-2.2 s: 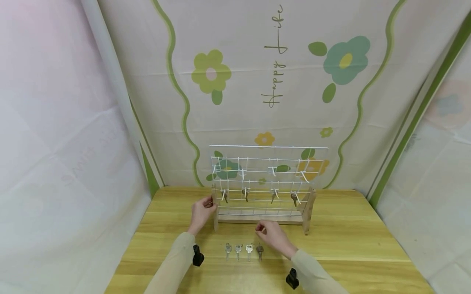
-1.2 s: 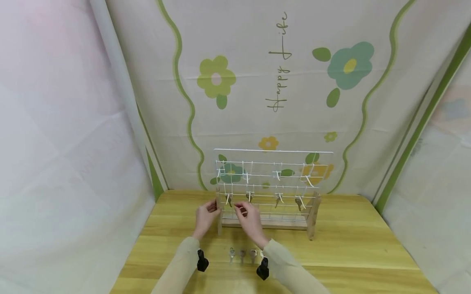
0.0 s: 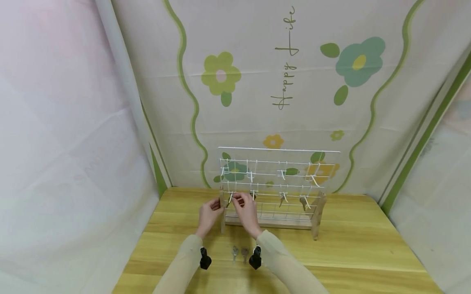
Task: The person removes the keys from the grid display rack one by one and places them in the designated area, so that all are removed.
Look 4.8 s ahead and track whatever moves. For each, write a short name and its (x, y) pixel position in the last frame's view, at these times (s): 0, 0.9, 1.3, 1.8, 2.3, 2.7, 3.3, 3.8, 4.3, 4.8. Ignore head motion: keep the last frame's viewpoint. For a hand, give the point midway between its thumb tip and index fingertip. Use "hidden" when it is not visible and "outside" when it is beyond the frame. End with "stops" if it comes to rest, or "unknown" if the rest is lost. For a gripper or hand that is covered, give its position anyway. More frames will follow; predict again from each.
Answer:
silver key: (229, 204) (229, 208) (232, 210) (246, 220) (262, 234) (273, 245) (278, 254) stops
right hand: (231, 199) (233, 205) (236, 208) (249, 219) (266, 232) (276, 241) (282, 251) (281, 252) (281, 251) (277, 236)

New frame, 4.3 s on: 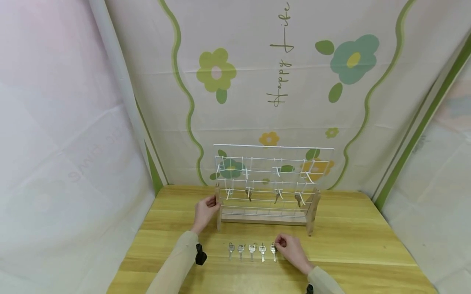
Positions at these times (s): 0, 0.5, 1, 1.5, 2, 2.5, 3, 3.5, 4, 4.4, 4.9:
silver key: (249, 194) (249, 194) (249, 194) (249, 194) (249, 195) (247, 196) (247, 202) (252, 213) (270, 233) (280, 243) (284, 252)
right hand: (276, 248) (272, 233) (256, 210) (251, 196) (249, 194) (250, 195) (250, 200) (255, 209) (273, 229) (283, 241) (287, 249)

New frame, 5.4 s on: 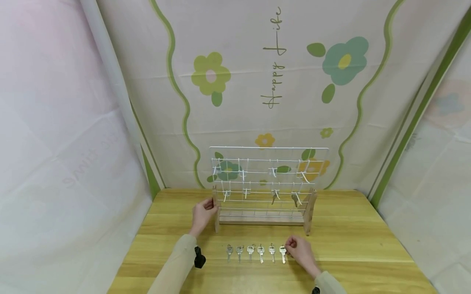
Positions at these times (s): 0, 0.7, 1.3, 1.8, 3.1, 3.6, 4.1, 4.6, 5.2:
silver key: (274, 198) (274, 198) (274, 198) (274, 198) (274, 202) (272, 204) (275, 218) (285, 236) (293, 247)
right hand: (288, 251) (289, 244) (283, 218) (280, 201) (279, 200) (278, 204) (280, 216) (289, 232) (295, 242)

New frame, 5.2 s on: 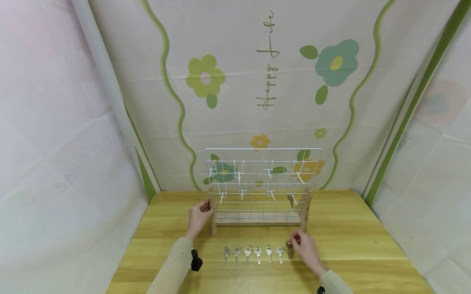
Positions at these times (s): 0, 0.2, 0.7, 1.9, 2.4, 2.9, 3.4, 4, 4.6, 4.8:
silver key: (291, 200) (291, 200) (291, 200) (291, 200) (291, 200) (291, 201) (291, 201) (293, 209) (296, 217) (297, 224)
right hand: (292, 243) (292, 244) (291, 246) (300, 211) (296, 200) (293, 200) (295, 201) (299, 207) (301, 215) (302, 222)

